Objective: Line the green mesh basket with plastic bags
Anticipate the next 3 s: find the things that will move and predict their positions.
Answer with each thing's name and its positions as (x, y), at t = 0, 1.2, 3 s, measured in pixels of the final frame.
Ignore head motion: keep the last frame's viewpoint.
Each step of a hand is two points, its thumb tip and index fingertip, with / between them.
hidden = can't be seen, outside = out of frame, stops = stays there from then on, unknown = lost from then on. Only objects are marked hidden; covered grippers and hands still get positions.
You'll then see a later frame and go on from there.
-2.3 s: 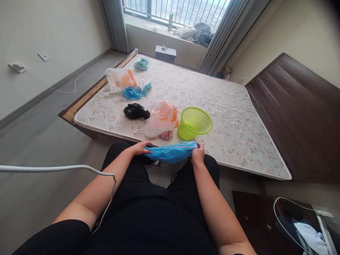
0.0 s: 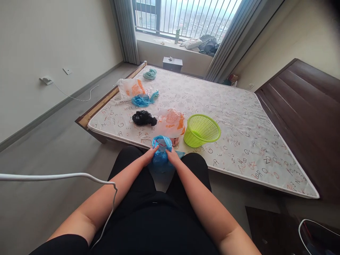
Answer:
blue plastic bag with red drawstring: (161, 153) (161, 155) (175, 156)
left hand: (160, 145)/(161, 144) (155, 149)/(155, 149) (157, 161)/(157, 159)
right hand: (165, 149)/(165, 143) (169, 153)/(165, 154) (205, 145)/(202, 142)

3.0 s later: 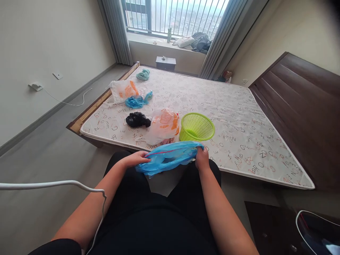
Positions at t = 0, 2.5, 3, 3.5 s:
blue plastic bag with red drawstring: (169, 157) (179, 142) (186, 142) (182, 147)
left hand: (151, 163)/(151, 161) (171, 146)/(173, 145) (161, 139)/(161, 138) (163, 143)/(163, 142)
right hand: (198, 144)/(195, 141) (192, 148)/(189, 146) (211, 143)/(207, 141) (207, 144)/(211, 140)

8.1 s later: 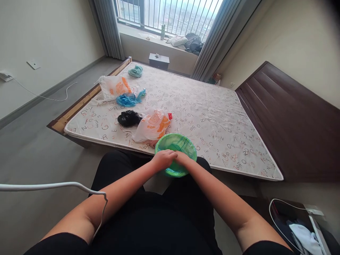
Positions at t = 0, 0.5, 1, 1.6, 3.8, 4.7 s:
blue plastic bag with red drawstring: (176, 150) (176, 153) (177, 156) (179, 144) stops
green mesh basket: (176, 154) (175, 155) (175, 155) (177, 150) (183, 145) (183, 145)

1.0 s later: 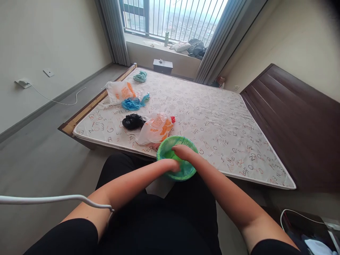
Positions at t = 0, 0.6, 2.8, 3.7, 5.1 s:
blue plastic bag with red drawstring: (178, 159) (180, 147) stops
green mesh basket: (177, 158) (179, 153) (186, 148) stops
left hand: (181, 156)/(180, 155) (135, 144)/(134, 144) (145, 151)/(145, 150) stops
right hand: (175, 142)/(176, 141) (196, 160)/(197, 161) (201, 176)/(204, 177) unknown

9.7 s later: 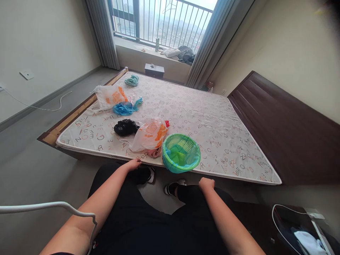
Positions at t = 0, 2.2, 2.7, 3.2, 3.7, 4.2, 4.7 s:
right hand: (199, 181)/(202, 182) (201, 182)/(202, 181) (201, 182)/(201, 181) (198, 178)/(200, 179) (210, 184)/(207, 182) (208, 179)/(205, 178) (200, 174)/(196, 171)

